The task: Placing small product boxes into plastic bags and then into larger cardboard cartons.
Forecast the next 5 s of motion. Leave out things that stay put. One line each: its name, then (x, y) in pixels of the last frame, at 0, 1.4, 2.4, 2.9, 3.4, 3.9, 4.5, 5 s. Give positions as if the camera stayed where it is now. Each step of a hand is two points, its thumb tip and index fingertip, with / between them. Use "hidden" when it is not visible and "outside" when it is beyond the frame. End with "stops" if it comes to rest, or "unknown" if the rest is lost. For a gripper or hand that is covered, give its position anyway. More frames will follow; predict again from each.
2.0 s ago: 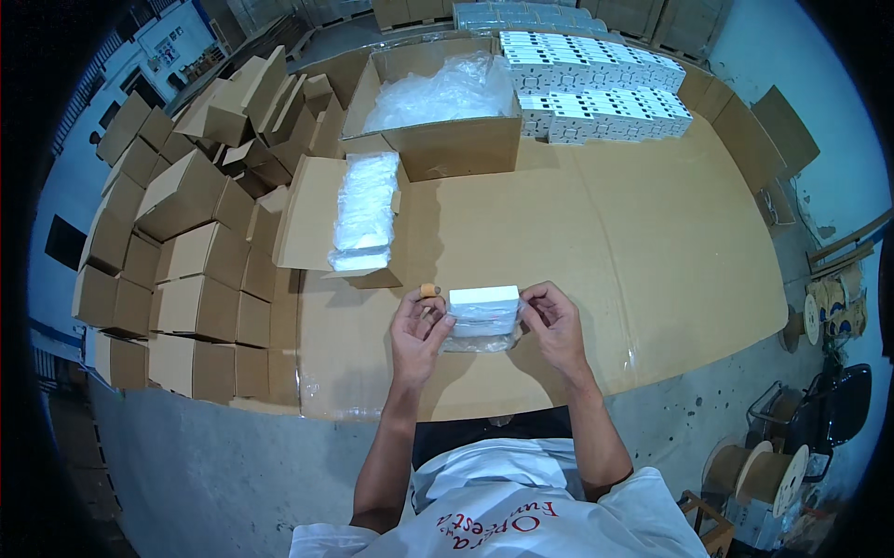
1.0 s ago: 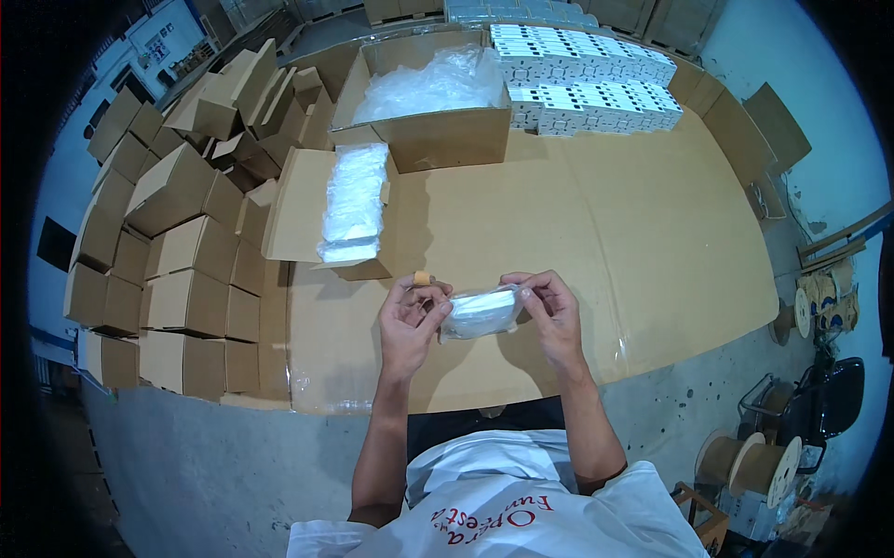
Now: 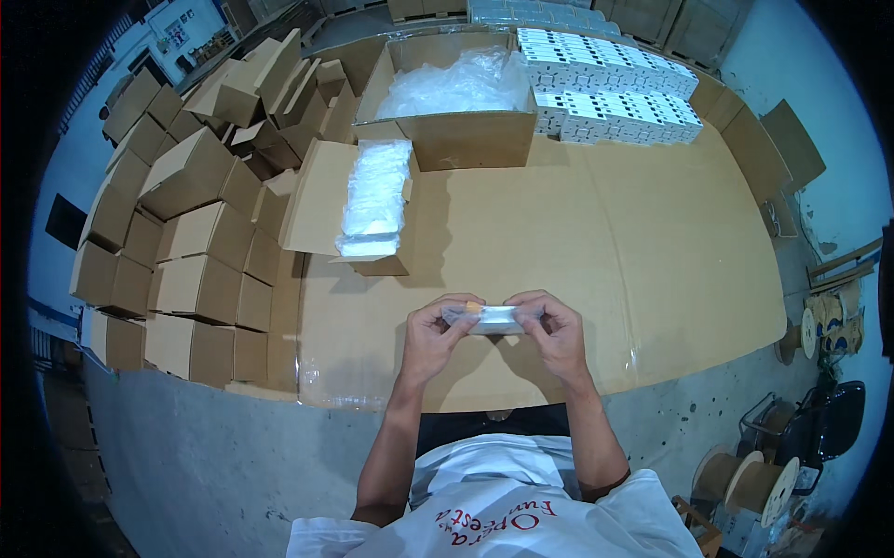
small white box in clear plastic bag: (493, 319) (397, 237) (346, 243) (353, 226) (335, 240) (334, 247) (331, 252) (356, 249)
left hand: (475, 316)/(477, 305) (397, 327)/(377, 301) (389, 323)/(374, 299) (391, 322)/(376, 298) (391, 321)/(376, 297) (388, 320)/(375, 298) (393, 316)/(372, 294) (397, 262)/(324, 270)
right hand: (514, 319)/(513, 311) (423, 259)/(424, 237) (378, 253)/(373, 235) (375, 238)/(377, 229) (367, 250)/(361, 230) (361, 256)/(353, 238) (344, 294)/(339, 245) (422, 292)/(446, 231)

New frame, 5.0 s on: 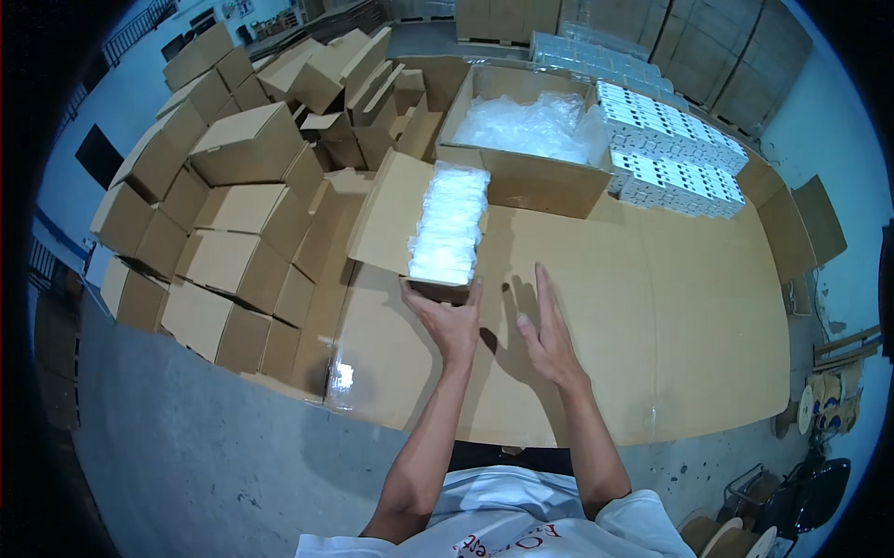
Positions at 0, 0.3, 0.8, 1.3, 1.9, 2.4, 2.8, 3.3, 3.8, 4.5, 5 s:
small white box in clear plastic bag: (441, 264) (442, 284) (506, 331) (543, 327) hidden hidden hidden hidden hidden hidden hidden
cardboard carton filled with bagged boxes: (444, 230) (463, 251) (564, 334) (598, 331) (599, 325) (598, 323) (593, 323) (589, 323) (601, 334) (600, 334) (606, 324)
left hand: (480, 286)/(403, 277) (467, 317)/(417, 284) (501, 372)/(488, 322) (523, 363)/(509, 303) (525, 356)/(538, 326) (527, 322)/(526, 317) (530, 326)/(535, 305) (530, 286)/(511, 242) (539, 345)/(541, 327) (533, 351)/(543, 341) (535, 346)/(546, 337)
right hand: (513, 322)/(541, 269) (557, 343)/(587, 292) (592, 383)/(626, 340) (595, 389)/(613, 370) (587, 388)/(600, 366) (601, 378)/(608, 370) (579, 382)/(595, 369) (582, 386)/(587, 373) (584, 382)/(591, 374) (602, 377)/(603, 373) (602, 371)/(605, 366)

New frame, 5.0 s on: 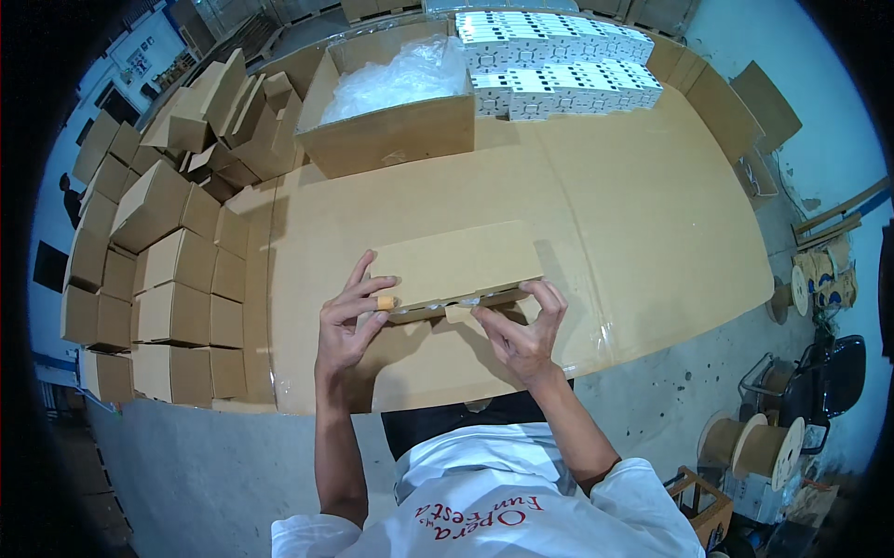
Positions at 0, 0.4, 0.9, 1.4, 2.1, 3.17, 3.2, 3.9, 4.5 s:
cardboard carton filled with bagged boxes: (455, 269) (450, 269) (452, 268) (446, 268) (446, 267) (445, 264) (445, 264) (440, 269) (404, 289)
left hand: (387, 315)/(394, 303) (383, 317)/(392, 305) (382, 316)/(393, 306) (384, 316)/(391, 309) (446, 311)/(438, 300) (445, 306)/(439, 297) (445, 306)/(439, 297) (436, 308)/(435, 299) (366, 349)/(332, 326)
right hand: (485, 320)/(479, 316) (482, 319)/(477, 310) (519, 299)/(517, 281) (531, 284)/(527, 271) (475, 309)/(475, 297) (471, 305)/(467, 296) (471, 303)/(467, 295) (476, 300)/(479, 280) (453, 325)/(478, 237)

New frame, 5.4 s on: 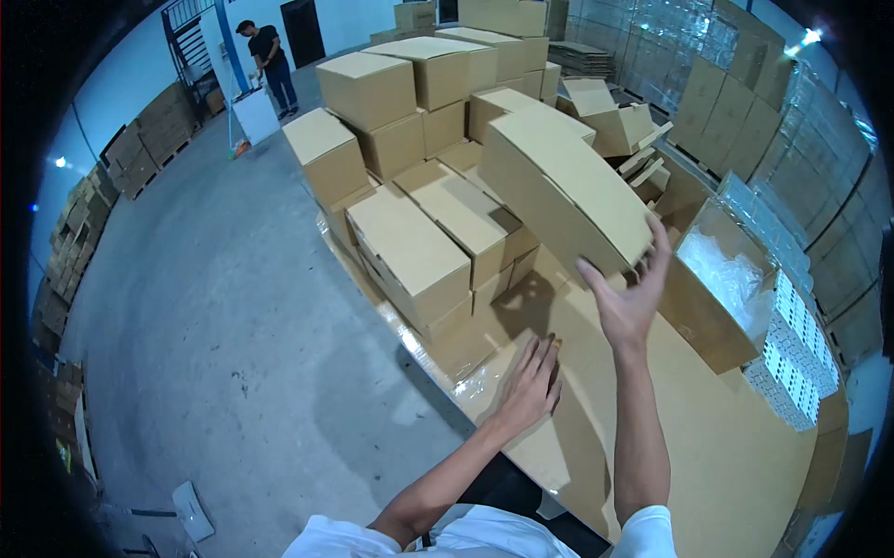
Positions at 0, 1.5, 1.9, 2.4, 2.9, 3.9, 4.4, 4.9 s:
cardboard carton filled with bagged boxes: (566, 193) (508, 131) stops
empty open cardboard carton: (648, 187) (648, 187) (648, 187) (650, 188) (639, 204) (625, 327) (632, 307) (644, 276)
left hand: (559, 380)/(555, 340) (608, 371)/(615, 343) (624, 369)/(632, 341) (668, 224)/(670, 213) (664, 257)/(663, 246) (650, 377)/(648, 345) (634, 316)/(628, 332) (662, 293)/(648, 285)
right hand: (579, 265)/(644, 216) (612, 258)/(650, 230) (652, 472)/(677, 448) (660, 479)/(680, 459) (664, 479)/(683, 459) (612, 426)/(652, 394) (653, 394)/(671, 374) (690, 370)/(710, 350)

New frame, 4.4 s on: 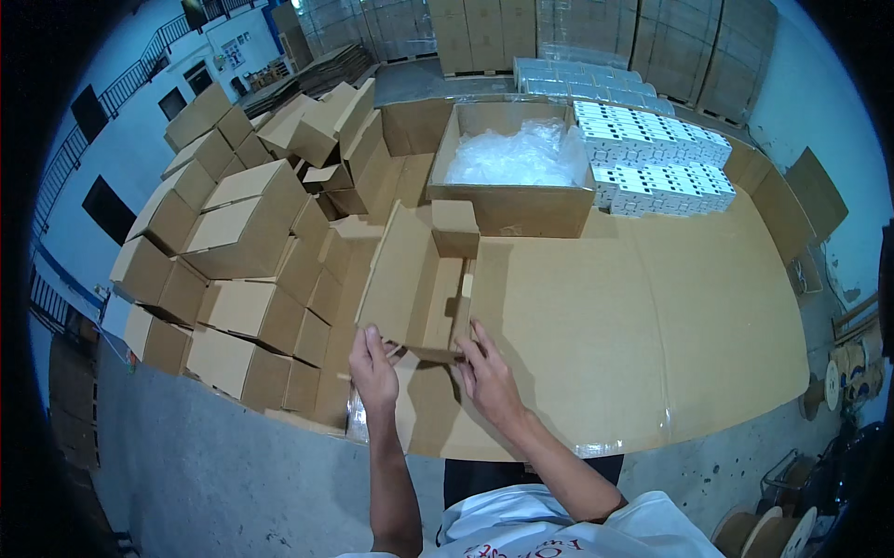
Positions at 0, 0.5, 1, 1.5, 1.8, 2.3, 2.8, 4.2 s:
empty open cardboard carton: (430, 282) (433, 243) (428, 256) stops
small white product box: hidden hidden hidden hidden hidden (642, 135) (626, 236) (560, 304)
left hand: (366, 328)/(381, 339) (396, 275)/(394, 271) (537, 384)/(534, 365) (551, 357)/(546, 334) (548, 344)/(551, 323) (532, 357)/(538, 336) (567, 304)/(579, 311) (549, 323)/(536, 292)
right hand: (460, 365)/(457, 338) (492, 308)/(493, 276) (629, 375)/(633, 342) (690, 184)/(695, 164) (671, 140)/(671, 120) (663, 139)/(661, 125) (659, 248)/(661, 229) (580, 325)/(592, 299)

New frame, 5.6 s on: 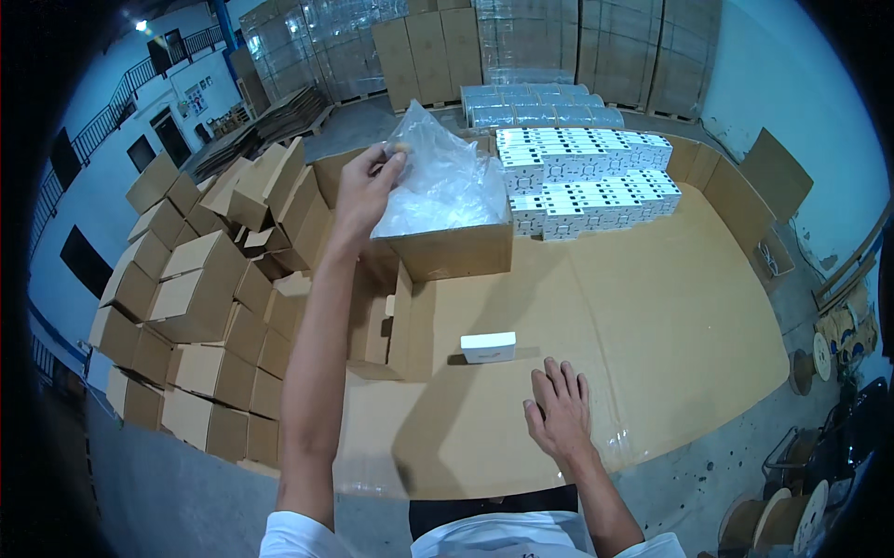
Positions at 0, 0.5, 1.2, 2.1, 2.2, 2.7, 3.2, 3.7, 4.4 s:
small white product box: (487, 347) (487, 347) (487, 347) (487, 347) (487, 347) (487, 347) (487, 347) (490, 348) (489, 385)
clear plastic bag: (426, 151) (467, 431) (478, 449) (469, 463) (466, 456) (461, 446) (462, 430) stops
left hand: (401, 164)/(404, 162) (436, 417)/(440, 403) (465, 429)/(460, 420) (461, 442)/(458, 432) (457, 436)/(456, 428) (442, 431)/(437, 407) (456, 445)/(447, 412) stops
right hand: (530, 406)/(539, 375) (511, 429)/(515, 399) (491, 429)/(490, 405) (488, 449)/(487, 442) (490, 448)/(492, 440) (483, 442)/(480, 434) (483, 406)/(477, 390) (503, 362)/(495, 344) (500, 396)/(509, 384)

